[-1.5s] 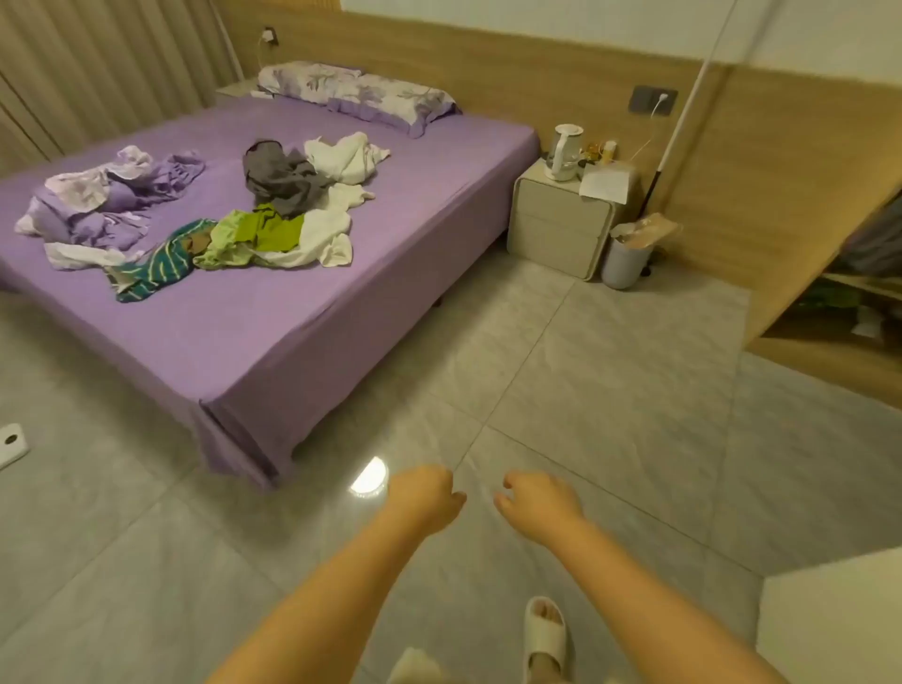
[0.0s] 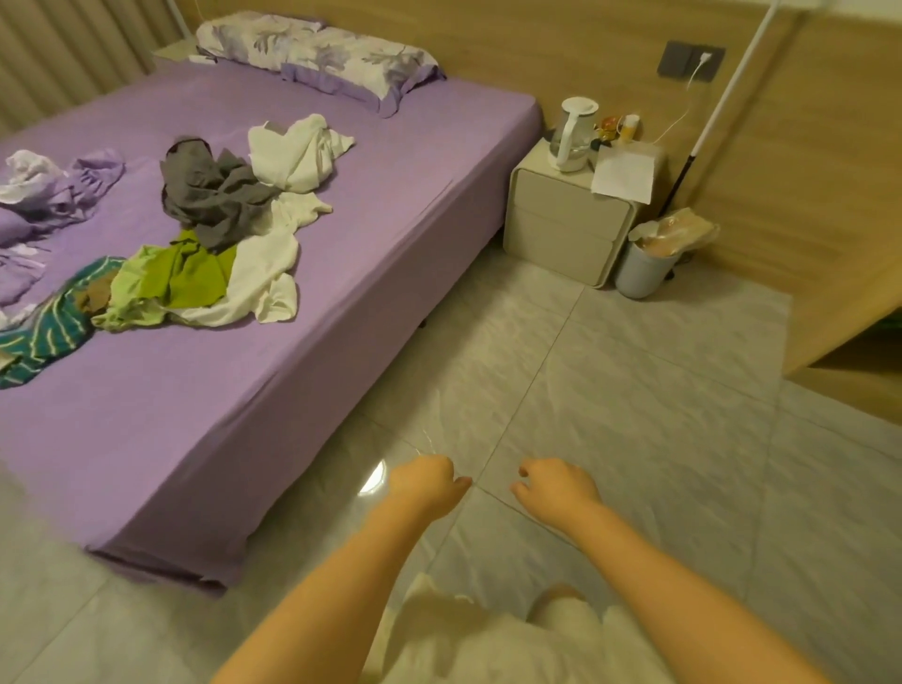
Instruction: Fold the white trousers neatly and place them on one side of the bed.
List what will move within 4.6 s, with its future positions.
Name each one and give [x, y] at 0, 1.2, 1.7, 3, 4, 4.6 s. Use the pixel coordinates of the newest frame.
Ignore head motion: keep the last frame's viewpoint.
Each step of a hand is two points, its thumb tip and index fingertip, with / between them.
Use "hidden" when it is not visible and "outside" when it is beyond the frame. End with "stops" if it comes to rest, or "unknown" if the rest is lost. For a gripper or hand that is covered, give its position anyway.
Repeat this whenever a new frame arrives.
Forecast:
left hand: [466, 472]/[436, 489] [508, 311]/[490, 326] [464, 247]/[455, 247] [427, 167]/[424, 171] [385, 122]/[381, 136] [378, 111]/[375, 126]
right hand: [517, 474]/[525, 469] [538, 305]/[539, 310] [504, 235]/[506, 243] [453, 155]/[456, 162] [403, 110]/[402, 117] [392, 114]/[393, 121]

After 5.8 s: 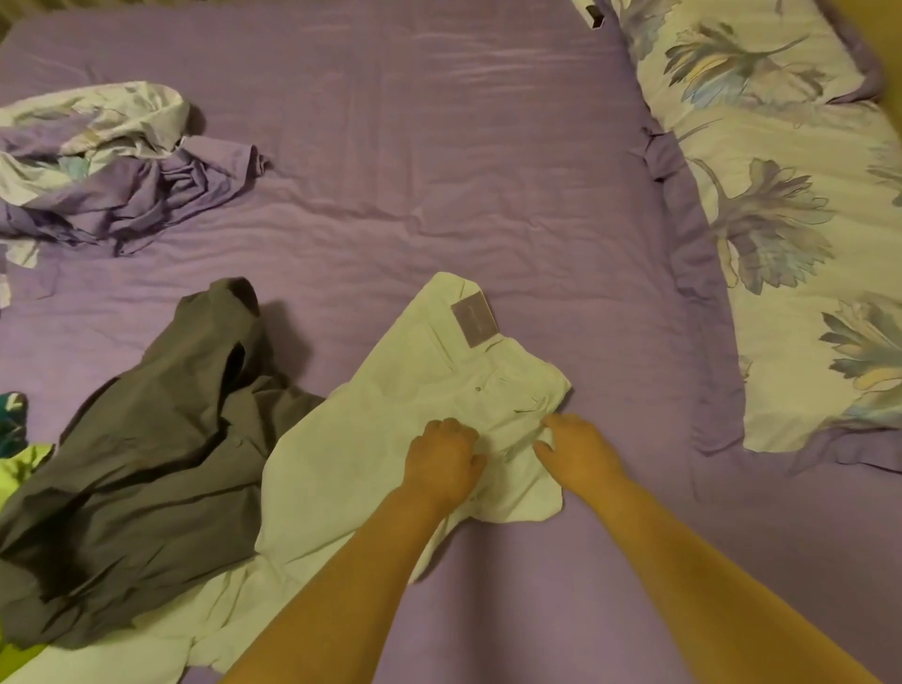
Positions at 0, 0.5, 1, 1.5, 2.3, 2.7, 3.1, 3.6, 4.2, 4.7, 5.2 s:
white trousers: [409, 430] [404, 429] [402, 443] [440, 551] outside outside outside outside hidden outside hidden
left hand: [481, 446]/[468, 436] [488, 415]/[484, 396] [470, 420]/[469, 426] [444, 499]/[412, 440] unknown
right hand: [537, 437]/[544, 422] [527, 381]/[541, 356] [539, 370]/[541, 350] [560, 368]/[553, 356] unknown

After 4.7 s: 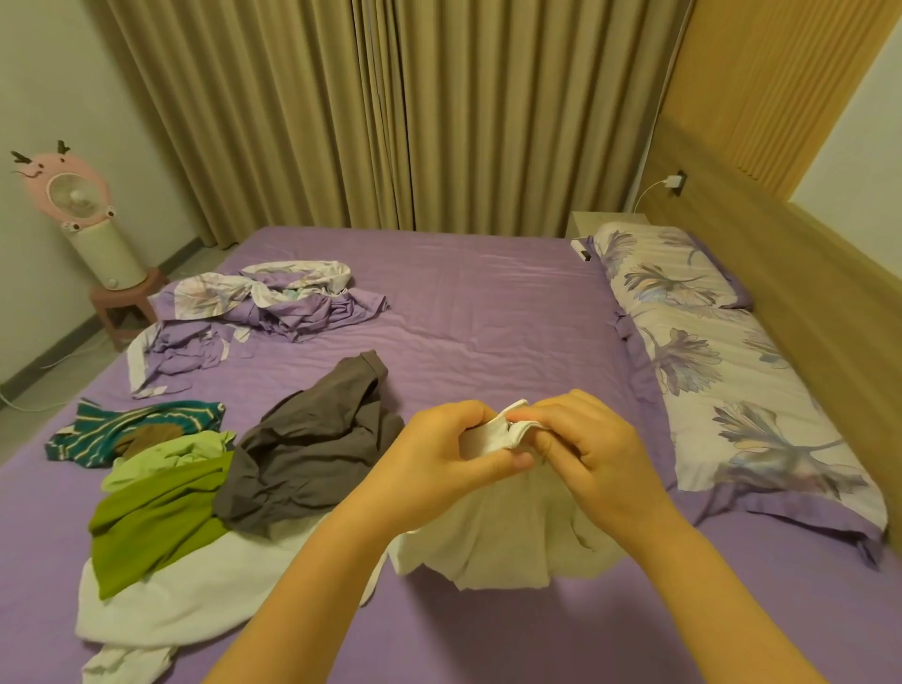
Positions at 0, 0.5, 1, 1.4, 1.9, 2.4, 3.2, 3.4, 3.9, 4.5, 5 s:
white trousers: [505, 519] [517, 520] [503, 510] [505, 514] [499, 506] [473, 520] [473, 461] [483, 468] [473, 445] [491, 365] [568, 359]
left hand: [536, 452]/[499, 452] [535, 440]/[512, 452] [507, 412]/[507, 433] [511, 423]/[506, 449] [489, 458]/[484, 449] [451, 457]/[447, 447] [423, 429]/[400, 339] [430, 460]/[411, 365] [396, 334]/[386, 295] [406, 170]/[401, 170] [467, 18]/[476, 55]
right hand: [529, 423]/[507, 418] [527, 422]/[511, 424] [512, 418]/[500, 416] [516, 438]/[502, 432] [538, 474]/[550, 466] [522, 503]/[522, 437] [550, 350]/[584, 348] [546, 338]/[568, 332] [637, 324]/[637, 285] [705, 271]/[761, 227] [856, 121]/outside

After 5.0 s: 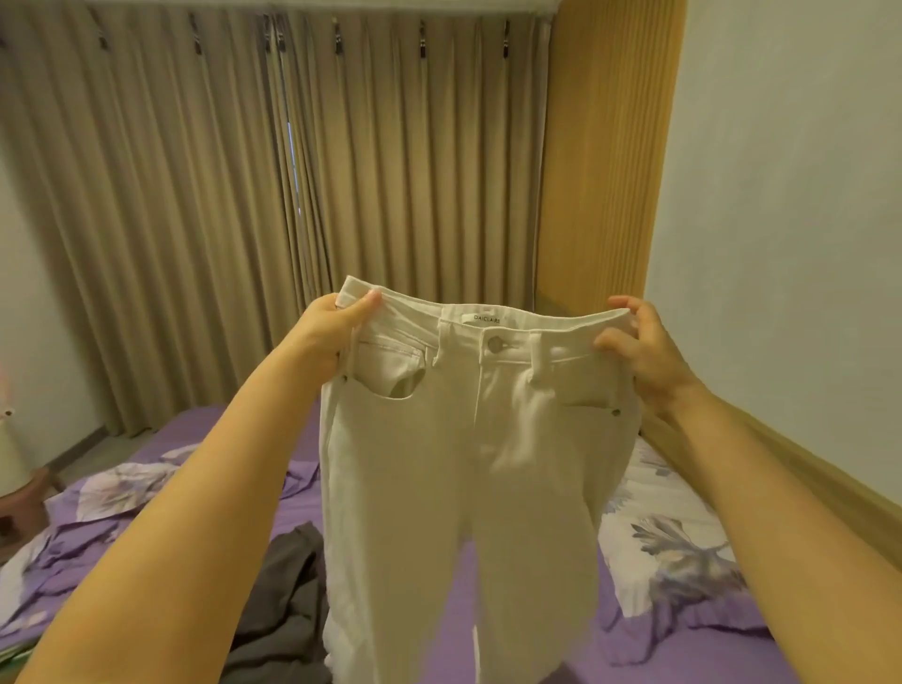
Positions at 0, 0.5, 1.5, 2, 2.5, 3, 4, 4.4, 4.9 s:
white trousers: [472, 487] [509, 522] [506, 414] [474, 468] [462, 482] [441, 506] [443, 517] [442, 479] [491, 335]
left hand: [381, 293]/[388, 308] [391, 335]/[376, 342] [347, 193]/[333, 205] [322, 295]/[318, 312] [328, 323]/[325, 336] [400, 362]/[394, 367] [409, 383]/[413, 358] [361, 317]/[384, 303] [362, 112]/[360, 114]
right hand: [586, 332]/[604, 302] [620, 389]/[613, 337] [613, 216]/[623, 220] [578, 305]/[570, 277] [565, 326]/[570, 328] [483, 363]/[477, 337] [472, 379]/[486, 320] [472, 387]/[468, 374] [493, 151]/[492, 136]

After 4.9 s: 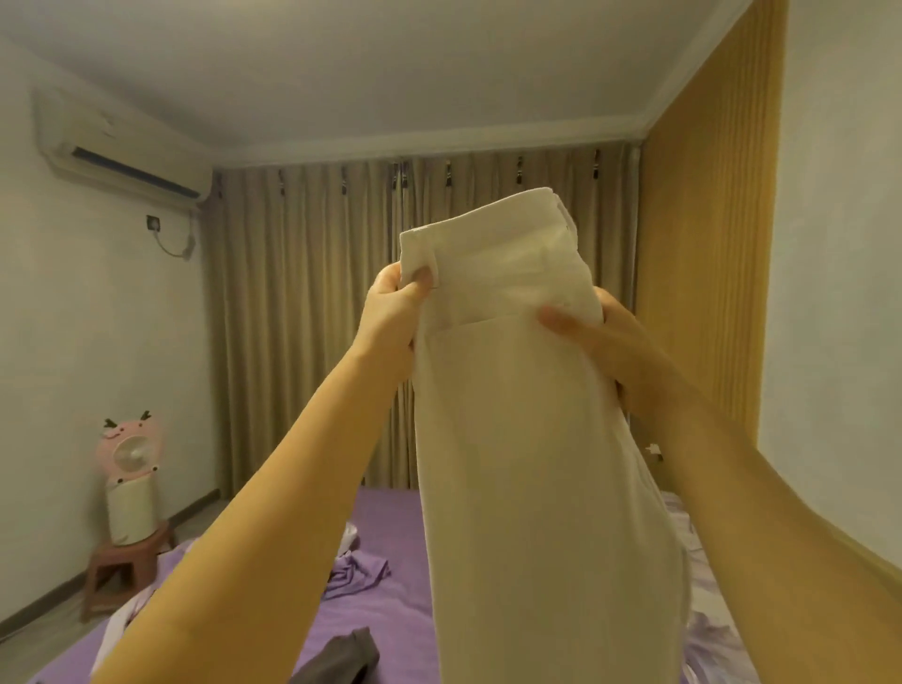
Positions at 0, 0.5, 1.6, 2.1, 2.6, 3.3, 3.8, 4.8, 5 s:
white trousers: [536, 465] [546, 581] outside outside outside outside outside outside outside
left hand: [433, 269]/[434, 269] [509, 402]/[501, 340] [438, 440]/[356, 467] [492, 517]/[444, 565] [579, 620]/[536, 665] outside outside outside outside
right hand: [534, 305]/[537, 289] [541, 476]/[541, 457] [526, 648]/[516, 646] [685, 591]/[718, 634] [791, 659]/outside outside outside outside outside

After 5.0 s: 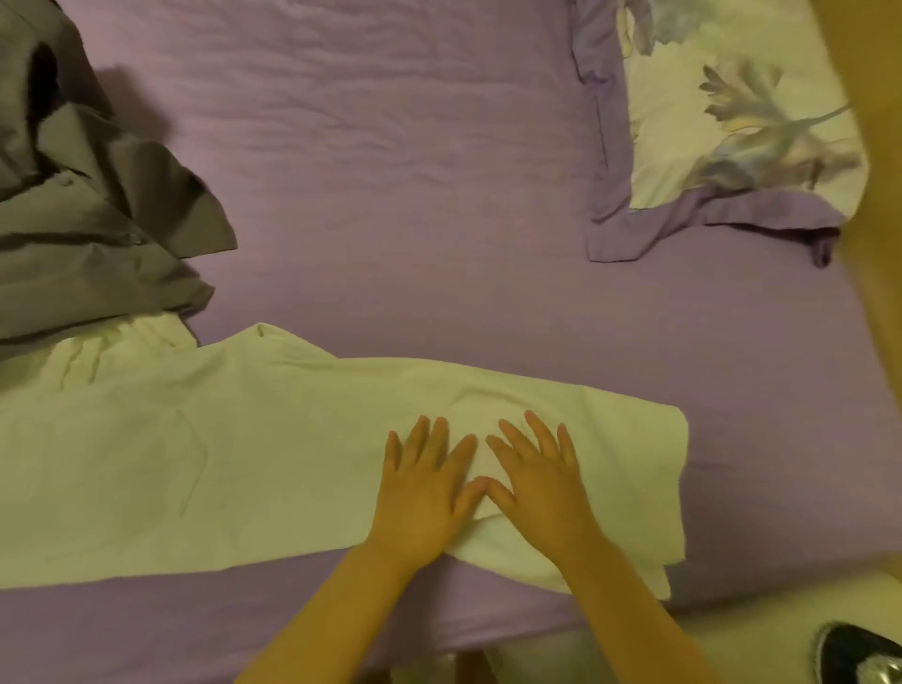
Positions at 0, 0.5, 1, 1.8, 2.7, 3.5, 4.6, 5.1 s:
white trousers: [331, 465] [351, 456] [323, 460] [296, 444] [328, 461] [338, 435] [408, 397] [430, 398]
left hand: [485, 480]/[470, 431] [515, 470]/[531, 463] [196, 419]/[202, 390] outside [329, 351]/[336, 344] [483, 355]/[467, 327] [573, 306]/[551, 333] [611, 326]/[585, 328]
right hand: [479, 473]/[485, 425] [551, 455]/[546, 444] [235, 430]/[230, 360] [135, 500]/[136, 444] [408, 392]/[420, 387] [518, 362]/[542, 362] [661, 351]/[665, 362] [658, 384]/[673, 370]

